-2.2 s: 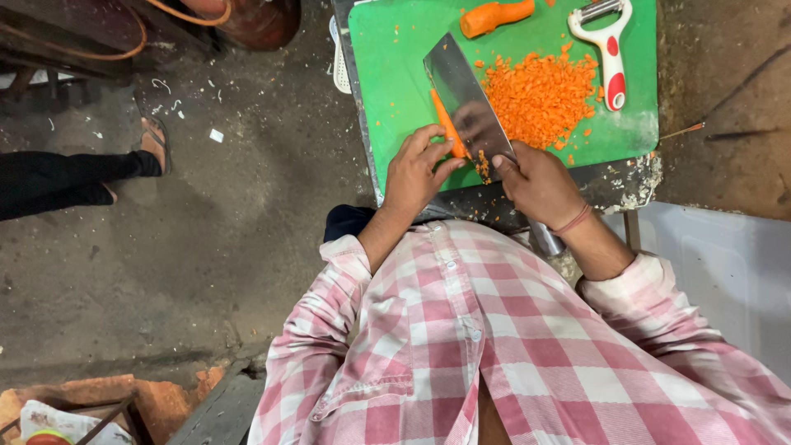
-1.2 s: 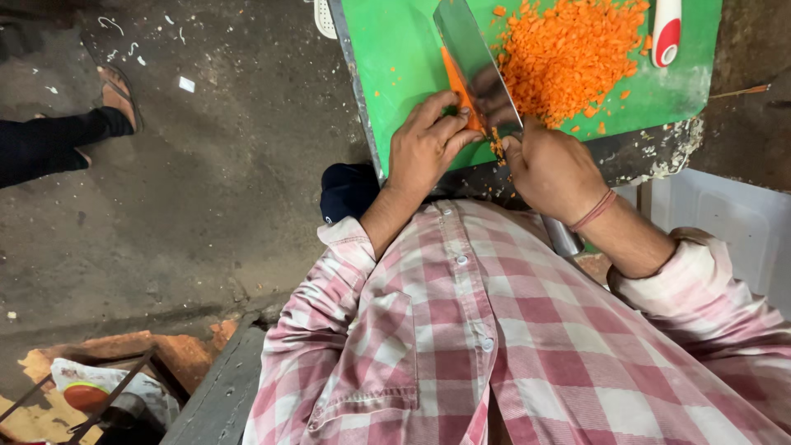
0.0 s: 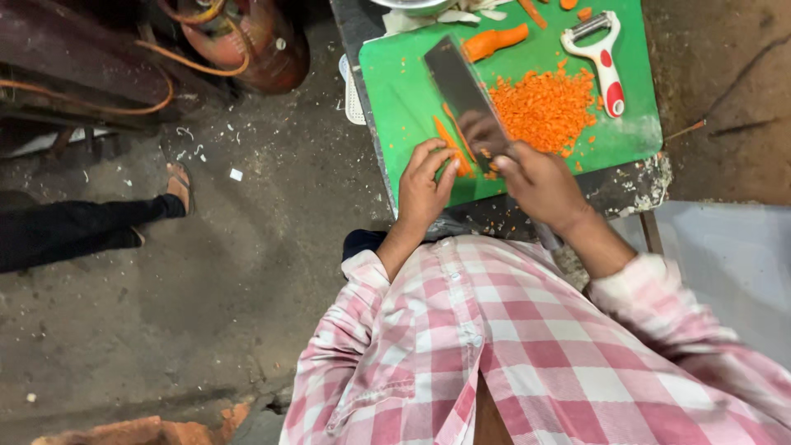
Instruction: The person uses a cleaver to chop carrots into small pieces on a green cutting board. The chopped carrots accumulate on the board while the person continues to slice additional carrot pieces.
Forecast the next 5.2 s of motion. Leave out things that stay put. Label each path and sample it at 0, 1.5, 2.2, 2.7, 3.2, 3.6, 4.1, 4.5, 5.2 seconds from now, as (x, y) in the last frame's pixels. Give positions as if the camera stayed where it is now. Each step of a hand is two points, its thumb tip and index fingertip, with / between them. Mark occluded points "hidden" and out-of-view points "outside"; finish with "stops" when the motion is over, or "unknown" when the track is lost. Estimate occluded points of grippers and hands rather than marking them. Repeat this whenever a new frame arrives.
steel cleaver: (466, 96) (677, 89) (521, 110) (591, 105) (568, 93) (491, 85) (494, 72) (494, 72) (495, 90)
thick peeled carrot chunk: (494, 41) (494, 41) (494, 41) (492, 39) (413, 129) (437, 140) (517, 85) outside hidden
tapered carrot piece: (451, 146) (409, 113) stops
tapered carrot slice: (457, 129) hidden (447, 152) (506, 86) (506, 86) (506, 86) (506, 86) (475, 91) (466, 150)
left hand: (455, 163)/(452, 150) (454, 145)/(460, 135) (413, 176)/(412, 155) (474, 55)/(484, 36) (403, 133)/(416, 118) (429, 139)/(444, 128) (475, 135)/(476, 91) (414, 159)/(410, 135) (433, 151)/(428, 134)
right hand: (499, 162)/(509, 169) (635, 149)/(622, 146) (535, 164)/(545, 172) (582, 173)/(573, 176) (564, 147)/(550, 151) (494, 134)/(490, 140) (504, 84)/(496, 87) outside (503, 174)/(506, 166)

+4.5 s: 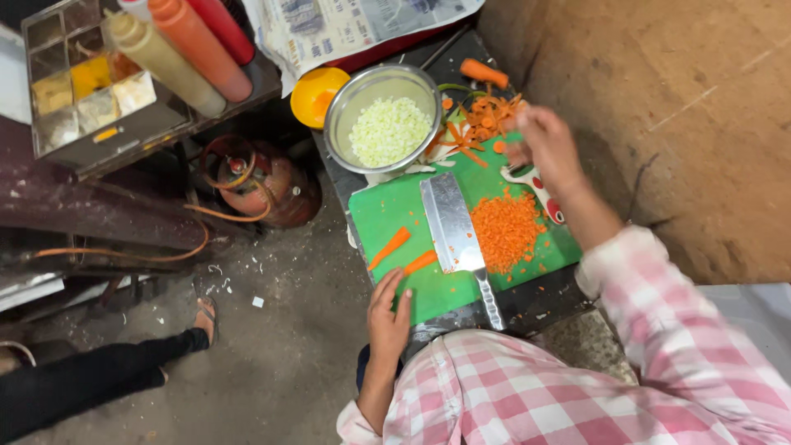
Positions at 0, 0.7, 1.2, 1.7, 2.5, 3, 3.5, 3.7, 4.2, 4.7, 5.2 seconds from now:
steel cleaver: (452, 224) (460, 225) (483, 230) (490, 242) (445, 261) (452, 261) (444, 260) (440, 256) (434, 249) (447, 247) (440, 241)
tapered carrot slice: (419, 263) (430, 291) (447, 308) (446, 300) (441, 282) (449, 288) (444, 282) (444, 277) (442, 266) (449, 270) (449, 270)
left hand: (407, 290)/(400, 270) (425, 277)/(417, 263) (451, 289)/(441, 268) (453, 294)/(445, 276) (454, 293)/(449, 278) (458, 292)/(453, 278) (455, 291)/(451, 275) (454, 290)/(449, 277) (455, 287)/(451, 280) (448, 250)/(447, 226) (433, 260)/(415, 240)
right hand: (524, 118)/(517, 118) (494, 284)/(496, 275) (519, 301)/(516, 272) (523, 288)/(519, 284) (483, 308)/(495, 300) (492, 299)/(501, 300) (485, 301)/(495, 295) (485, 303)/(496, 295) (469, 291)/(477, 286) (475, 279)/(476, 274) (473, 272)/(482, 271)

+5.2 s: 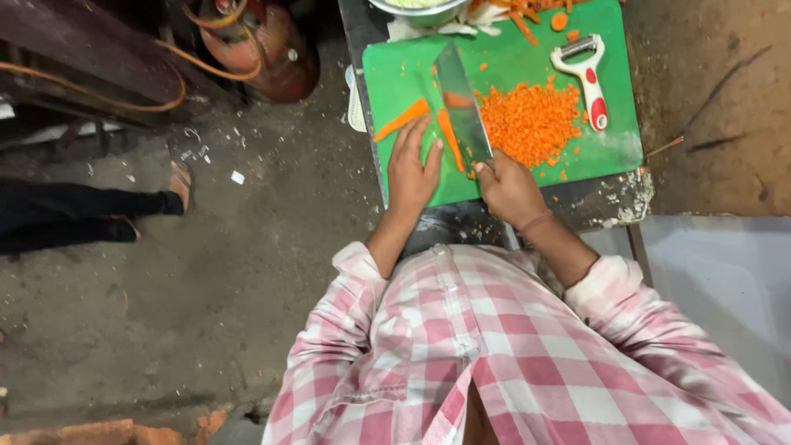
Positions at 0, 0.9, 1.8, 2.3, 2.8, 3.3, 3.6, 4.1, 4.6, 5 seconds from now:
steel cleaver: (462, 106) (504, 130) (441, 130) (434, 132) (428, 123) (437, 127) (436, 129) (432, 126) (433, 135) (433, 135)
tapered carrot piece: (402, 119) (401, 144) (420, 152) (421, 153) (419, 152) (421, 154) (422, 155) (417, 144) (427, 158) (427, 158)
left hand: (440, 137)/(426, 108) (403, 157)/(396, 137) (427, 163)/(417, 147) (422, 163)/(419, 149) (423, 161)/(418, 148) (425, 162)/(421, 146) (425, 162)/(421, 150) (419, 145)/(413, 134) (431, 99)/(402, 70) (430, 98)/(396, 67)
right hand: (477, 162)/(486, 165) (514, 198)/(516, 204) (468, 189)/(479, 199) (457, 198)/(469, 191) (453, 181)/(463, 184) (462, 185)/(472, 191) (459, 191)/(468, 190) (453, 191)/(466, 182) stops

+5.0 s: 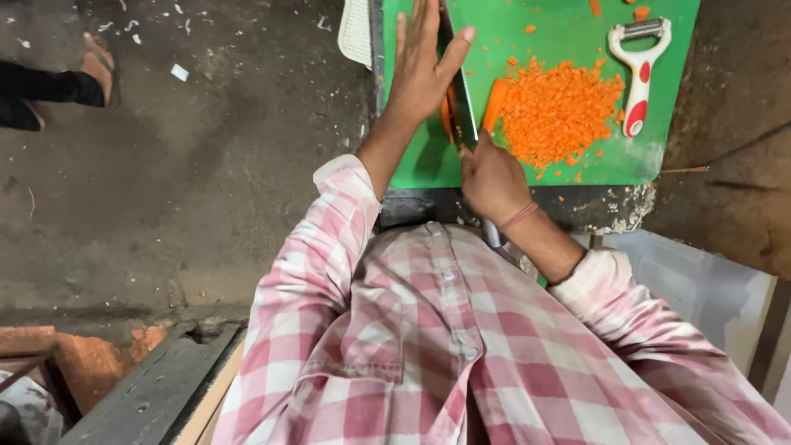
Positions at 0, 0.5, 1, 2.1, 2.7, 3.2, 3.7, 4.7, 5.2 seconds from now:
steel cleaver: (459, 80) (468, 80) (462, 83) (466, 93) (489, 83) (525, 118) (467, 93) (472, 97) (517, 88)
tapered carrot piece: (446, 114) (446, 114) (446, 114) (446, 114) (446, 114) (457, 115) (461, 107) stops
left hand: (469, 34)/outside (430, 111)/(424, 89) (422, 84)/(414, 54) (462, 38)/(450, 14) (444, 82)/(431, 44) (444, 114)/(452, 88) (448, 63)/(437, 16) unknown
right hand: (465, 151)/(478, 139) (479, 160)/(491, 169) (475, 165)/(485, 166) (472, 157)/(485, 147) (495, 158)/(501, 152) (518, 199)/(520, 207) (481, 168)/(490, 172) (475, 165)/(486, 156) (509, 170)/(514, 173)

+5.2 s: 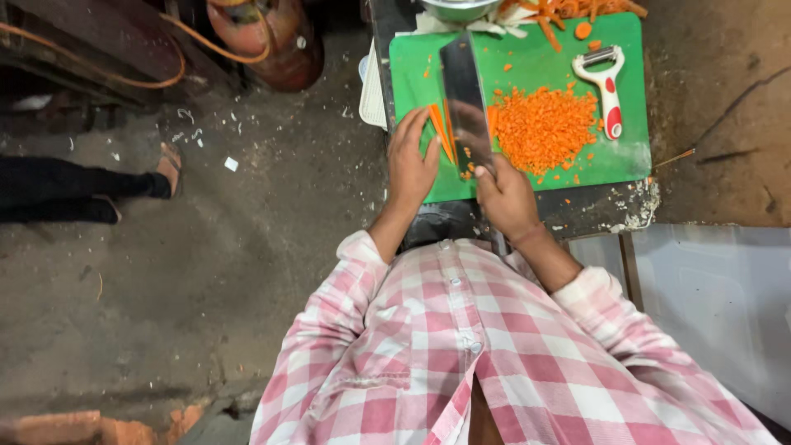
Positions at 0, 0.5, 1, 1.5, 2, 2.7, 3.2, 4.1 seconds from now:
steel cleaver: (466, 101) (533, 152) (543, 162) (544, 155) (517, 139) (459, 109) (500, 115) (490, 119)
tapered carrot piece: (440, 130) (442, 131) (450, 116) (428, 131) (443, 134) (443, 143) (443, 144) (431, 130)
tapered carrot slice: (492, 121) (492, 121) (492, 121) (492, 121) (492, 121) (492, 121) (492, 121) (470, 142)
left hand: (437, 138)/(424, 108) (441, 137)/(425, 106) (449, 131)/(453, 103) (439, 145)/(429, 124) (445, 151)/(442, 134) (443, 159)/(443, 144) (453, 166)/(439, 158) (466, 170)/(461, 170)
right hand: (478, 168)/(484, 171) (527, 216)/(527, 223) (551, 229)/(547, 231) (566, 221)/(568, 227) (544, 199)/(547, 208) (500, 157)/(512, 167) (525, 170)/(528, 181) (509, 174)/(514, 186)

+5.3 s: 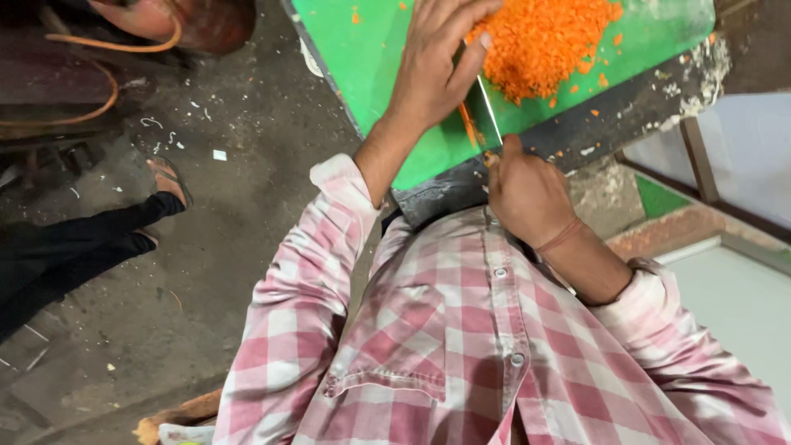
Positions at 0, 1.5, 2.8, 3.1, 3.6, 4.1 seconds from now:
steel cleaver: (482, 99) (511, 59) (487, 110) (485, 102) (457, 86) (455, 68)
tapered carrot piece: hidden (361, 115) (390, 125) (387, 124) (379, 107) (408, 66)
left hand: (481, 44)/(489, 5) (383, 147)/(376, 132) (391, 145)/(387, 130) (382, 127)/(375, 119) (371, 99)/(357, 74) (404, 84)/(395, 70)
right hand: (496, 166)/(509, 153) (524, 164)/(516, 152) (511, 192)/(506, 192) (510, 191)/(507, 193) (493, 169)/(490, 172) (486, 151)/(483, 157)

